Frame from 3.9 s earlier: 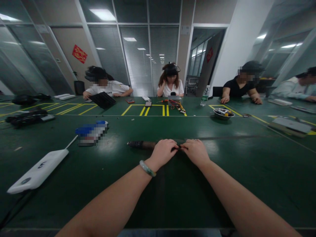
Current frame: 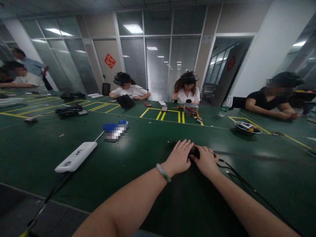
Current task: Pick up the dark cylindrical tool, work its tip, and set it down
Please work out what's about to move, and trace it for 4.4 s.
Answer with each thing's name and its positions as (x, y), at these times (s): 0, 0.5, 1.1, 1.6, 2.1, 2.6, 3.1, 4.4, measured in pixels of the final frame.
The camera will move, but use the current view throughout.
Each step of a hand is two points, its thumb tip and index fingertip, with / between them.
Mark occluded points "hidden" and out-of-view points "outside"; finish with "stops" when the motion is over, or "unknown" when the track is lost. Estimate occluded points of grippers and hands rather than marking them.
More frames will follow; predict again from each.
dark cylindrical corded tool: (189, 149) (177, 148) (171, 150) (171, 150) (165, 148) (168, 150) stops
left hand: (190, 159)/(195, 144) (189, 157)/(190, 148) (183, 159)/(182, 151) (194, 162)/(196, 155) (185, 156)/(187, 153) (191, 160)/(192, 158) stops
right hand: (194, 154)/(195, 147) (205, 168)/(205, 159) (210, 174)/(210, 168) (217, 174)/(217, 173) (202, 161)/(201, 162) (199, 160)/(199, 160) (198, 161)/(199, 161) (196, 159)/(195, 159)

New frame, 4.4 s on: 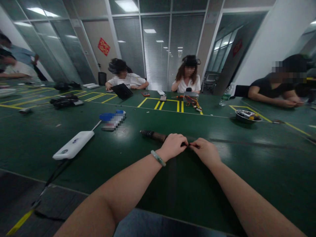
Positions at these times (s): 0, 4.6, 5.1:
dark cylindrical corded tool: (163, 138) hidden (188, 137)
left hand: (187, 147)/(187, 145) (191, 151)/(192, 141) (189, 149)/(191, 129)

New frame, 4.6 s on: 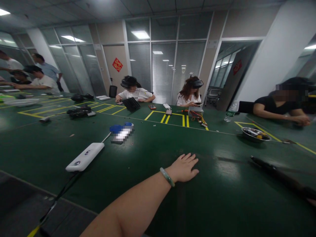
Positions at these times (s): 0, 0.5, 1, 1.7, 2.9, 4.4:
dark cylindrical corded tool: hidden (195, 154) (176, 154) (176, 155) (179, 157) (179, 156)
left hand: (200, 171)/(200, 159) (198, 168)/(200, 147) (195, 163)/(197, 152) (196, 164)/(197, 154) (196, 168)/(198, 164) (199, 166)/(199, 164)

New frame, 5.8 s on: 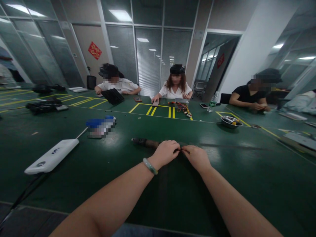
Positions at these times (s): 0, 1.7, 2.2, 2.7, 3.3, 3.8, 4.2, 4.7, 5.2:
dark cylindrical corded tool: (157, 145) hidden (260, 159) (260, 159) (260, 159) (222, 153) (194, 148) (162, 143) (156, 143)
left hand: (179, 152)/(179, 151) (181, 157)/(180, 145) (180, 157)/(182, 145) (179, 156)/(180, 146) (180, 157)/(181, 145) (181, 157)/(181, 145) (181, 156)/(180, 141) (183, 149)/(183, 135) (180, 152)/(180, 141)

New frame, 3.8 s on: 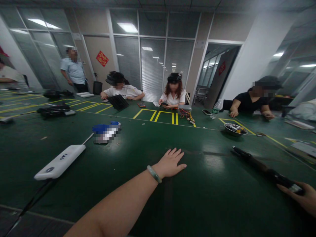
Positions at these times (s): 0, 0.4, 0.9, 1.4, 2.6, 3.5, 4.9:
dark cylindrical corded tool: (228, 164) (200, 158) (168, 152) (162, 152) (159, 153) stops
left hand: (186, 166)/(185, 153) (187, 166)/(184, 149) (188, 158)/(188, 144) (185, 161)/(185, 149) (179, 159)/(180, 156) stops

